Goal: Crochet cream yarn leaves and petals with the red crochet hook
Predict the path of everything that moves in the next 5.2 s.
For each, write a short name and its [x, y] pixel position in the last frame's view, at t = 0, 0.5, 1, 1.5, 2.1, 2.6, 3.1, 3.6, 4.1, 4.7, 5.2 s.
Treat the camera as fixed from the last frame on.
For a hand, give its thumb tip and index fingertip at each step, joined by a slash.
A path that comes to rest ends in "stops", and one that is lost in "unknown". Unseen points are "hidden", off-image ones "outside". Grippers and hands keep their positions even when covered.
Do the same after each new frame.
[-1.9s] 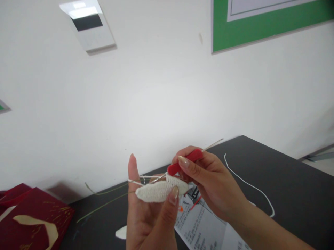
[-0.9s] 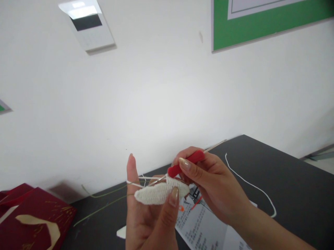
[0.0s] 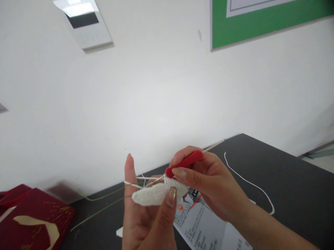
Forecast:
right hand: [172, 171]/[175, 167] [171, 175]/[174, 167] [186, 188]/[174, 169] [185, 191]/[174, 169] [185, 191]/[174, 170] [191, 189]/[176, 167] [187, 194]/[176, 170] [184, 191]/[174, 169] [183, 192]/[175, 169] [181, 191]/[176, 171] [179, 188]/[175, 171]

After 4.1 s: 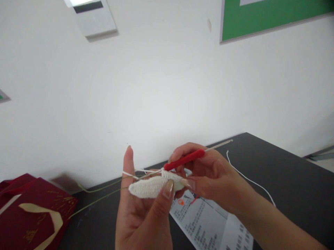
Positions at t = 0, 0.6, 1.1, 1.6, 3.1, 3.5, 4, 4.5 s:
red crochet hook: [184, 160] [184, 160] [184, 160] [184, 162] [182, 168] [184, 165] stops
right hand: [181, 185]/[174, 163] [179, 185]/[174, 164] [177, 182]/[174, 164] [178, 185]/[173, 166] [176, 185]/[173, 169] [173, 188]/[173, 172] stops

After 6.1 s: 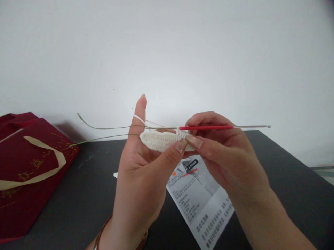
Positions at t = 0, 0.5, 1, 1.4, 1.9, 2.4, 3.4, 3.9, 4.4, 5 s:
red crochet hook: [207, 128] [207, 128] [207, 128] [209, 128] [209, 127] [213, 124] [218, 123] [213, 120] [207, 125] [252, 119]
cream crocheted petal with wire: [166, 141] [166, 141] [167, 142] [167, 141] [168, 141] [169, 139] [172, 140] [171, 141] [173, 147] [177, 156]
left hand: [185, 136]/[143, 100] [186, 136]/[144, 99] [184, 135]/[143, 99] [182, 136]/[143, 101] [181, 133]/[144, 99] [182, 133]/[144, 100] [178, 131]/[142, 100] [179, 128]/[147, 94] [192, 136]/[146, 90] [200, 142]/[159, 99]
right hand: [186, 139]/[192, 125] [187, 138]/[191, 125] [186, 137]/[192, 125] [188, 137]/[193, 125] [189, 137]/[192, 125] [191, 135]/[193, 123] [197, 134]/[200, 122] [213, 116]/[208, 115] [218, 107]/[203, 119] [272, 95]/[250, 118]

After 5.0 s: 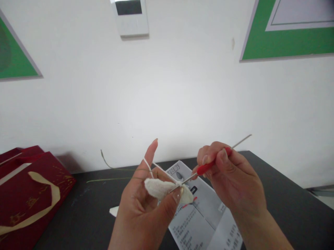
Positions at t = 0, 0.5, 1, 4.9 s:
cream crocheted petal with wire: [169, 190] [169, 190] [160, 182] [167, 192]
left hand: [183, 179]/[155, 143] [181, 177]/[152, 141] [174, 168]/[134, 141] [180, 186]/[169, 147]
right hand: [219, 148]/[210, 162] [219, 144]/[210, 155] [210, 155]/[199, 159] unknown

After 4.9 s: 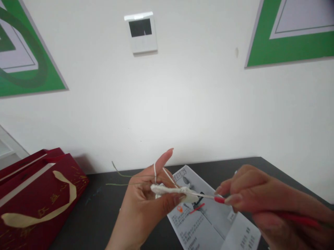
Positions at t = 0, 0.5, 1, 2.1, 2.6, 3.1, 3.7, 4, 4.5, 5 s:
red crochet hook: hidden [216, 167] [206, 169] [215, 192] [229, 192] [233, 191] [207, 174] [208, 173] [208, 191] [220, 184]
cream crocheted petal with wire: [175, 193] [175, 190] [167, 186] [157, 193] [157, 205] [161, 216] [160, 194] [162, 190] [161, 184] [155, 203]
left hand: [186, 188]/[176, 152] [186, 186]/[173, 154] [178, 180]/[163, 158] [164, 191]/[151, 149] [162, 210]/[162, 160] [170, 234]/[173, 176] [177, 189]/[169, 162] [177, 183]/[172, 163] [169, 183]/[161, 151] [158, 208]/[162, 163]

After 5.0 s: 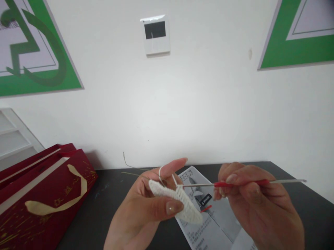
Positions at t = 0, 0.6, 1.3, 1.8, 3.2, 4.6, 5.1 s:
red crochet hook: [241, 183] [252, 189] [215, 173] [213, 170] [212, 183] [206, 167] [224, 167]
cream crocheted petal with wire: [176, 198] [180, 216] [186, 188] [182, 181] [209, 204] [184, 172] [198, 179]
left hand: [180, 203]/[179, 161] [178, 232]/[193, 187] [198, 190]/[195, 166] [194, 181]/[184, 156] [182, 188]/[173, 197] [189, 167]/[148, 144] [155, 169]/[164, 178]
right hand: [248, 182]/[237, 183] [267, 187]/[248, 190] [216, 162]/[209, 170] [216, 162]/[208, 167] [208, 167]/[210, 178] [206, 166]/[202, 162] [210, 168]/[210, 163]

